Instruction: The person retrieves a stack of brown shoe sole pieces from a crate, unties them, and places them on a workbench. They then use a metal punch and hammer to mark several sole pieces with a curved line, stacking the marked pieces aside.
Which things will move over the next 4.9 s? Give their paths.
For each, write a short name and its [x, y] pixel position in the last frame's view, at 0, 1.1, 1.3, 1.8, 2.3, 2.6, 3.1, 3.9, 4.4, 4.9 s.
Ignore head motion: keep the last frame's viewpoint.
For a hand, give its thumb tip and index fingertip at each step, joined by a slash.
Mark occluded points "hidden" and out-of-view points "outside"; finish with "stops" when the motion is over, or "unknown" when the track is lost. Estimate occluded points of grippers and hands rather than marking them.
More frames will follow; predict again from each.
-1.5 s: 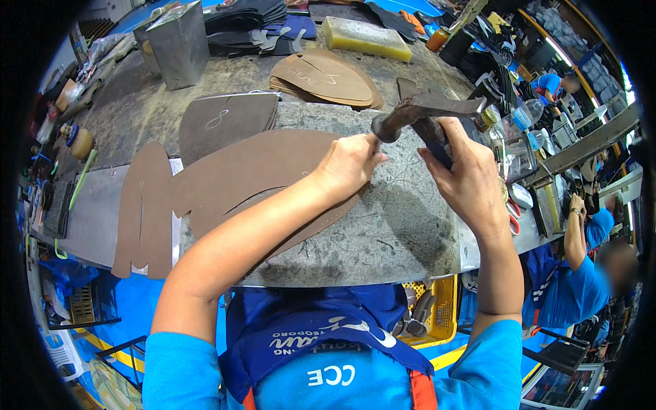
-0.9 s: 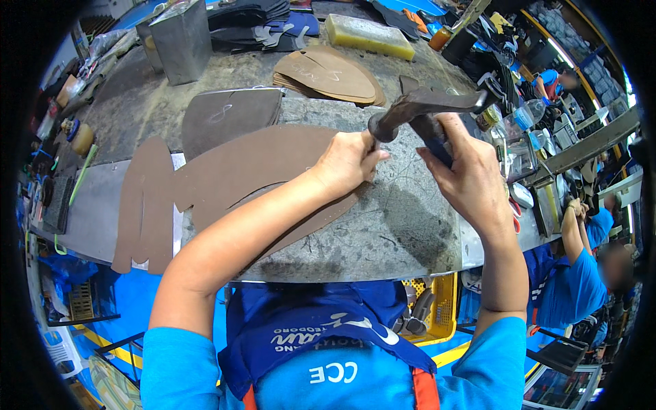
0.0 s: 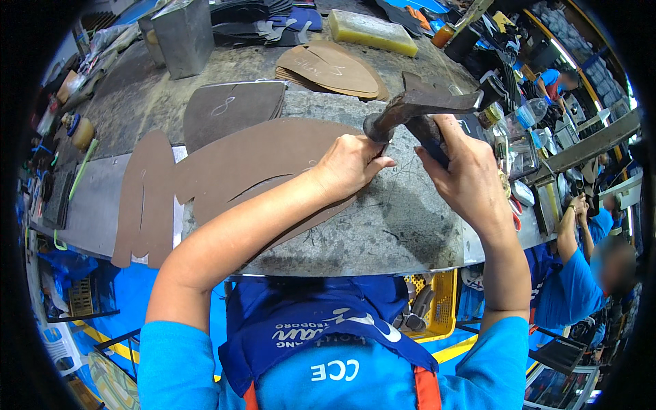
cobbler's hammer with blue handle: [423, 122] [540, 117] [410, 137] [392, 150] [383, 135] [382, 135] [403, 148] [416, 152] [548, 137] [538, 126]
small metal punch: [381, 151] [374, 147] [365, 162] [353, 154] [347, 136] [344, 131] [349, 152] [356, 138] [373, 154] [363, 150]
brown slit leather shoe piece: [269, 170] [266, 169] [259, 167] [265, 161] [255, 150] [238, 151] [260, 168] [262, 168] stops
left hand: [389, 157]/[376, 153] [384, 162]/[370, 158] [380, 171]/[358, 172] [356, 167]/[359, 162] [350, 149]/[352, 146] [350, 142]/[348, 142] [360, 157]/[355, 162] [371, 150]/[365, 157] [378, 170]/[371, 164] [371, 167]/[363, 167]
right hand: [426, 150]/[432, 119] [496, 129]/[516, 111] [416, 167]/[422, 133] [397, 177]/[412, 156] [382, 164]/[398, 144] [382, 165]/[395, 131] [401, 179]/[410, 140] [415, 177]/[431, 155] [486, 143]/[522, 116] [482, 139]/[515, 110]

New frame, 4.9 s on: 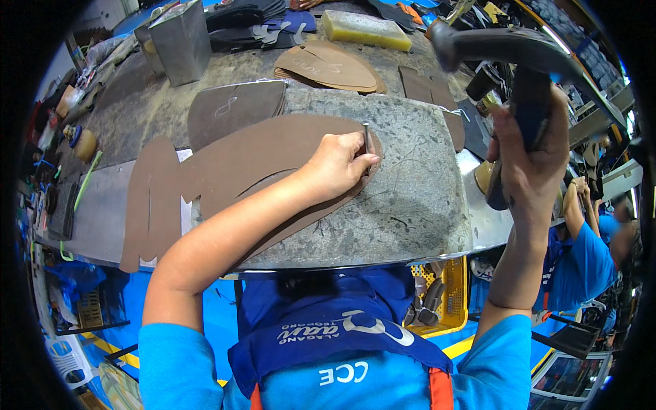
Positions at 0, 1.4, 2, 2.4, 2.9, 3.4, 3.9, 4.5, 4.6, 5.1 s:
cobbler's hammer with blue handle: [531, 97] [419, 137] [507, 108] [503, 111] [456, 130] [395, 148] [389, 156] [428, 183] [435, 190] [435, 190]
small metal punch: [366, 140] [363, 164] [355, 155] [345, 158] [349, 171] [346, 182] [338, 188] [266, 142] [265, 147] [184, 171]
brown slit leather shoe piece: [272, 166] [268, 168] [270, 168] [267, 170] [268, 173] [265, 174] [265, 172] [282, 180] [282, 178] [130, 186]
left hand: [374, 157]/[367, 157] [367, 171]/[360, 163] [360, 175]/[353, 168] [355, 178]/[348, 172] [354, 187]/[344, 182] [349, 190]/[344, 179] [345, 197]/[342, 180] [251, 143]/[253, 133] [251, 146]/[254, 140] [98, 190]/[99, 185]
right hand: [479, 114]/[507, 85] [431, 152]/[440, 115] [454, 136]/[476, 105] [449, 144]/[472, 104] [423, 159]/[440, 117] [408, 177]/[413, 132] [411, 180]/[419, 141] [431, 190]/[441, 177] [449, 170]/[455, 163] [449, 148]/[448, 125]

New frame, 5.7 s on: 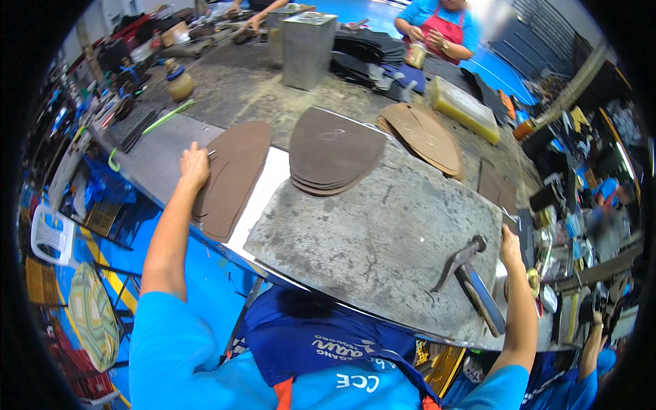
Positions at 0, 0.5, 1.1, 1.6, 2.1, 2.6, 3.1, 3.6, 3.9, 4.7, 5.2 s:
cobbler's hammer with blue handle: [470, 280] [470, 280] [470, 280] [470, 280] [470, 280] [470, 280] [473, 274] [504, 229] [501, 245] stops
small metal punch: [209, 154] [195, 147] [207, 150] [220, 154] [258, 152] [309, 153] [371, 157] [356, 168] [341, 181] [326, 202] [359, 176]
brown slit leather shoe piece: [230, 176] [220, 170] [224, 173] [236, 183] [240, 157] [379, 162] [379, 211] [386, 208] [380, 208] [359, 217] [386, 203]
stack of brown slit leather shoe pieces: [232, 184] [232, 184] [232, 184] [243, 187] [248, 167] [394, 191] [381, 219] [396, 211] [391, 209] [362, 219] [383, 209]
white tie string: hidden hidden hidden hidden hidden hidden hidden hidden hidden [523, 172] [492, 138]
left hand: [201, 162]/[201, 158] [199, 155]/[190, 151] [206, 157]/[199, 155] [230, 160]/[224, 162] [218, 125]/[224, 117] [322, 56]/[327, 42] [358, 156]/[363, 153] [346, 166]/[355, 161] [334, 175]/[343, 168] [321, 195]/[324, 186] [349, 173]/[354, 166]
right hand: [499, 234]/[499, 229] [526, 230]/[526, 227] [552, 273]/[552, 273] [528, 237]/[528, 235] [507, 239]/[505, 233] [513, 247]/[513, 242] [455, 270]/[467, 252] [505, 221]/[515, 222] [496, 224]/[502, 230] [523, 180]/[526, 180] [493, 143]/[492, 141]

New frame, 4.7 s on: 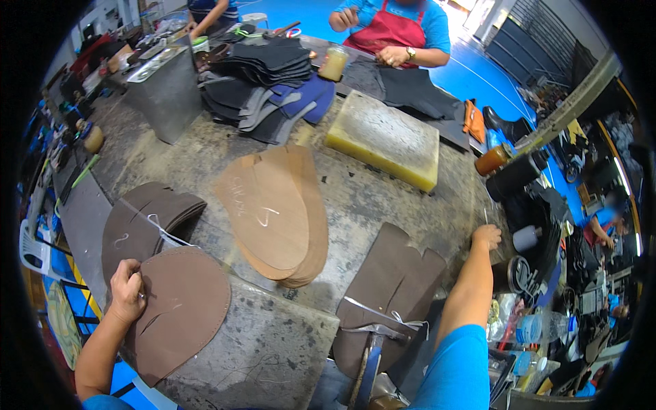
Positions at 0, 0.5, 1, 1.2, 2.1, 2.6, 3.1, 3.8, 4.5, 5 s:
small metal punch: [139, 295] [157, 276] [175, 271] [186, 267] [87, 180] [129, 321] [125, 349] [145, 317] [205, 241] [178, 296]
brown slit leather shoe piece: [176, 307] [172, 312] [152, 321] [152, 321] [84, 292] [148, 409] [147, 409] [132, 381] [120, 369] [120, 369]
stack of brown slit leather shoe pieces: [175, 312] [175, 314] [157, 321] [157, 321] [91, 291] [156, 404] [156, 404] [142, 376] [133, 361] [133, 361]
white tie string: [486, 217] [405, 193] [210, 327] [182, 334] [450, 406] [175, 326] [217, 379] outside [165, 293] [183, 359]
left hand: [140, 285]/[135, 281] [151, 271]/[150, 268] [214, 333]/[209, 304] [183, 280]/[186, 255] [105, 211]/[95, 197] [158, 359]/[138, 332] [152, 382]/[133, 351] [165, 345]/[144, 315] [190, 253]/[197, 231] [170, 305]/[171, 287]
right hand: [485, 228]/[490, 227] [402, 204]/[404, 199] [197, 340]/[207, 329] [175, 373]/[186, 374] [456, 398]/[453, 386] [191, 359]/[191, 346] [217, 366]/[220, 355] [208, 379]/[214, 372] outside [181, 351]/[186, 345]

